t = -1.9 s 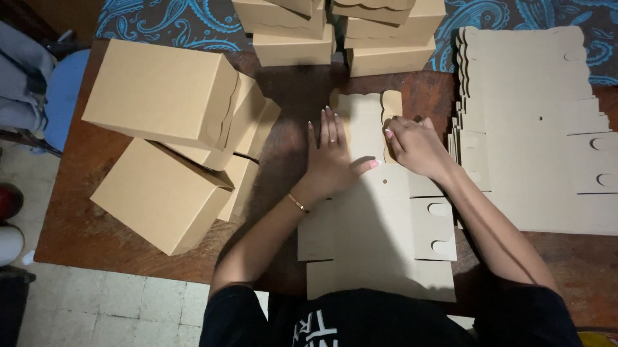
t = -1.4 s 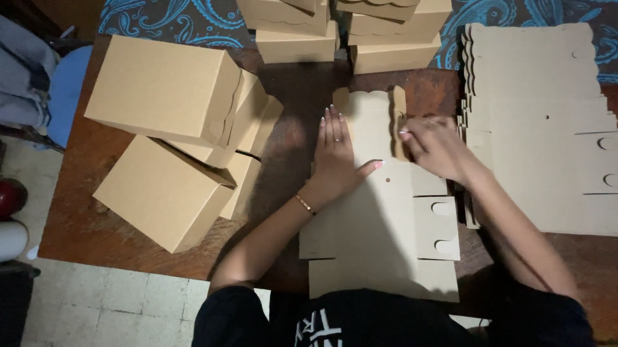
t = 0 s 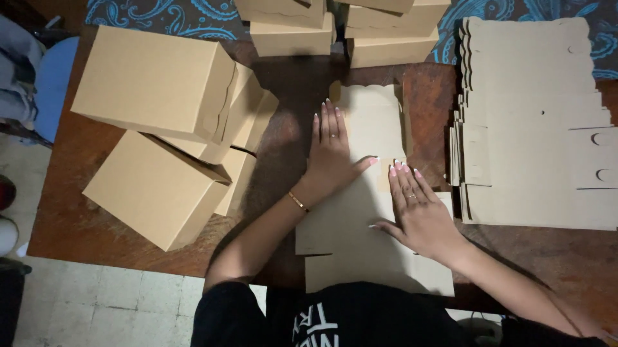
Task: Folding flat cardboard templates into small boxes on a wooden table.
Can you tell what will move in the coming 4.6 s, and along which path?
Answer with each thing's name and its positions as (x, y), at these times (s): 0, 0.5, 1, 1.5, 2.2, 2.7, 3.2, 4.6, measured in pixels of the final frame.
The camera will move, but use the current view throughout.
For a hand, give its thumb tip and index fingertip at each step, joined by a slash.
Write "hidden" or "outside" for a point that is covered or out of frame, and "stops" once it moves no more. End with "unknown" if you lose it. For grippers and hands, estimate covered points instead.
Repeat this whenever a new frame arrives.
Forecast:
flat cardboard box template: (371, 190) (371, 190) (371, 191) (369, 190) (369, 189) (368, 180) (381, 183) (373, 187)
left hand: (377, 163)/(339, 111) (332, 189)/(296, 139) (361, 201)/(331, 157) (378, 237)/(350, 174) (373, 240)/(351, 172) (329, 204)/(312, 155) (332, 237)/(312, 186) (364, 257)/(358, 207)
right hand: (372, 228)/(391, 174) (370, 229)/(391, 173) (367, 230)/(391, 174) (367, 228)/(390, 173) (377, 219)/(393, 172) (433, 200)/(444, 176) (444, 228)/(447, 197) (384, 249)/(383, 201)

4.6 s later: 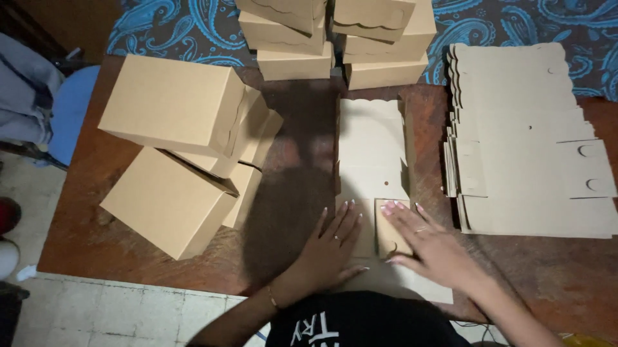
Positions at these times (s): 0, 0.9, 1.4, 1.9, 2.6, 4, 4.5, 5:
flat cardboard box template: (374, 197) (372, 189) (375, 183) (374, 183) (373, 183) (371, 185) stops
left hand: (367, 265)/(360, 216) (328, 257)/(327, 255) (341, 280)/(350, 255) (348, 291)/(360, 258) (344, 291)/(359, 257) (332, 273)/(330, 263) (339, 113)/(330, 102) (332, 104)/(331, 87)
right hand: (386, 257)/(384, 209) (436, 267)/(426, 269) (394, 276)/(378, 255) (408, 270)/(377, 244) (398, 279)/(368, 249) (432, 273)/(435, 258) (420, 102)/(427, 103) (415, 109)/(416, 95)

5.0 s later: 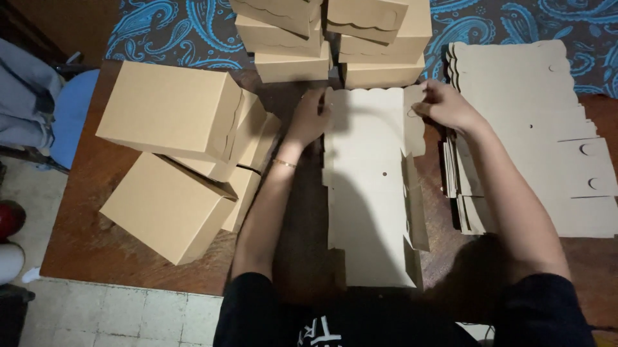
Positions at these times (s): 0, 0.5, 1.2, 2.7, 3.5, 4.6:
flat cardboard box template: (372, 189) (372, 193) (373, 191) (370, 198) (371, 188) (369, 211)
left hand: (331, 106)/(330, 89) (325, 120)/(343, 112) (332, 129)/(347, 115) (328, 185)/(311, 143) (325, 156)/(322, 141) (327, 196)/(340, 167)
right hand: (414, 109)/(415, 96) (414, 121)/(405, 113) (415, 141)/(395, 115) (420, 179)/(429, 157) (418, 158)/(421, 152) (404, 192)/(389, 167)

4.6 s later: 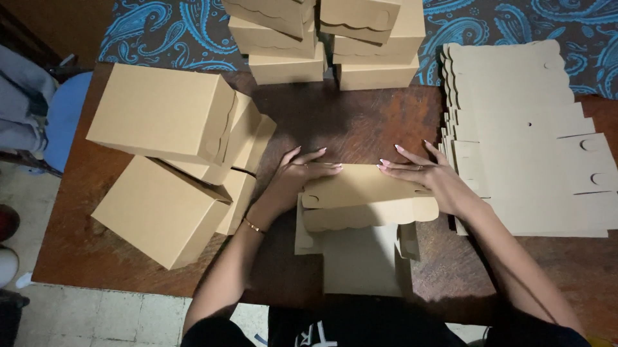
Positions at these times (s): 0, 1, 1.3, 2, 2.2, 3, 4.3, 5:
flat cardboard box template: (365, 214) (358, 197) (358, 200) (366, 196) (368, 196) (366, 190) (373, 187) (376, 191)
left hand: (323, 199)/(336, 170) (324, 168)/(282, 121) (362, 297)/(365, 243) (342, 300)/(352, 243) (343, 291)/(353, 246) (323, 253)/(332, 245) (367, 292)/(376, 230) (315, 260)/(340, 208)
right hand: (400, 195)/(385, 169) (438, 160)/(427, 147) (402, 238)/(391, 230) (392, 298)/(383, 246) (390, 305)/(378, 257) (431, 253)/(423, 248) (382, 277)/(379, 223) (437, 259)/(424, 253)

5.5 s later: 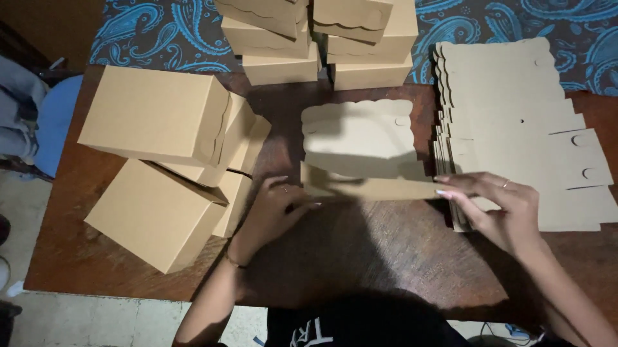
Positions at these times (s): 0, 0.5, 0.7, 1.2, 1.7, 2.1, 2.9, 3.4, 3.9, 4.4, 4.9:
flat cardboard box template: (364, 173) (356, 160) (358, 158) stops
left hand: (311, 206)/(315, 203) (309, 188)/(297, 178) (309, 184)/(285, 165) (343, 220)/(335, 179) (350, 257)/(352, 203) (351, 254)/(352, 200) stops
right hand: (444, 200)/(447, 188) (389, 176)/(402, 139) (386, 179)/(388, 145) (364, 212)/(369, 163) (363, 213)/(374, 159) (363, 238)/(360, 183) (358, 251)/(353, 194) (355, 249)/(349, 196) stops

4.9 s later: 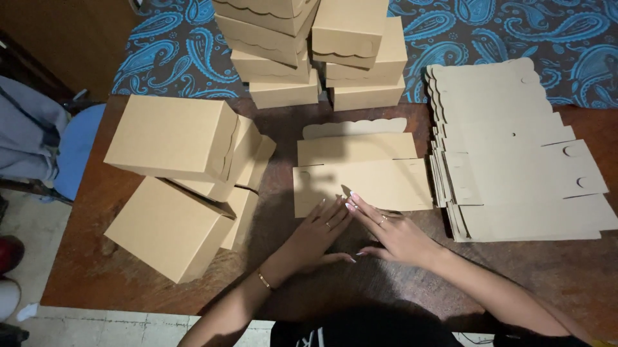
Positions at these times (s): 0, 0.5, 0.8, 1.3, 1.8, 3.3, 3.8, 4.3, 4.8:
flat cardboard box template: (359, 170) (359, 171) (363, 171) (361, 173) (368, 171) (368, 215) (366, 214) (370, 215) (365, 222)
left hand: (354, 263)/(355, 216) (352, 262)/(353, 213) (337, 227)/(321, 184) (325, 217)/(294, 170) (307, 208)/(291, 177) (379, 164)/(381, 157) (368, 123)/(362, 140) (379, 140)/(373, 148) (379, 149)/(367, 160)
right hand: (357, 256)/(351, 211) (354, 267)/(348, 210) (379, 221)/(373, 180) (408, 175)/(416, 153) (480, 153)/(446, 146) (390, 146)/(393, 123) (397, 149)/(380, 135) (396, 139)/(400, 126) (388, 142)/(388, 146)

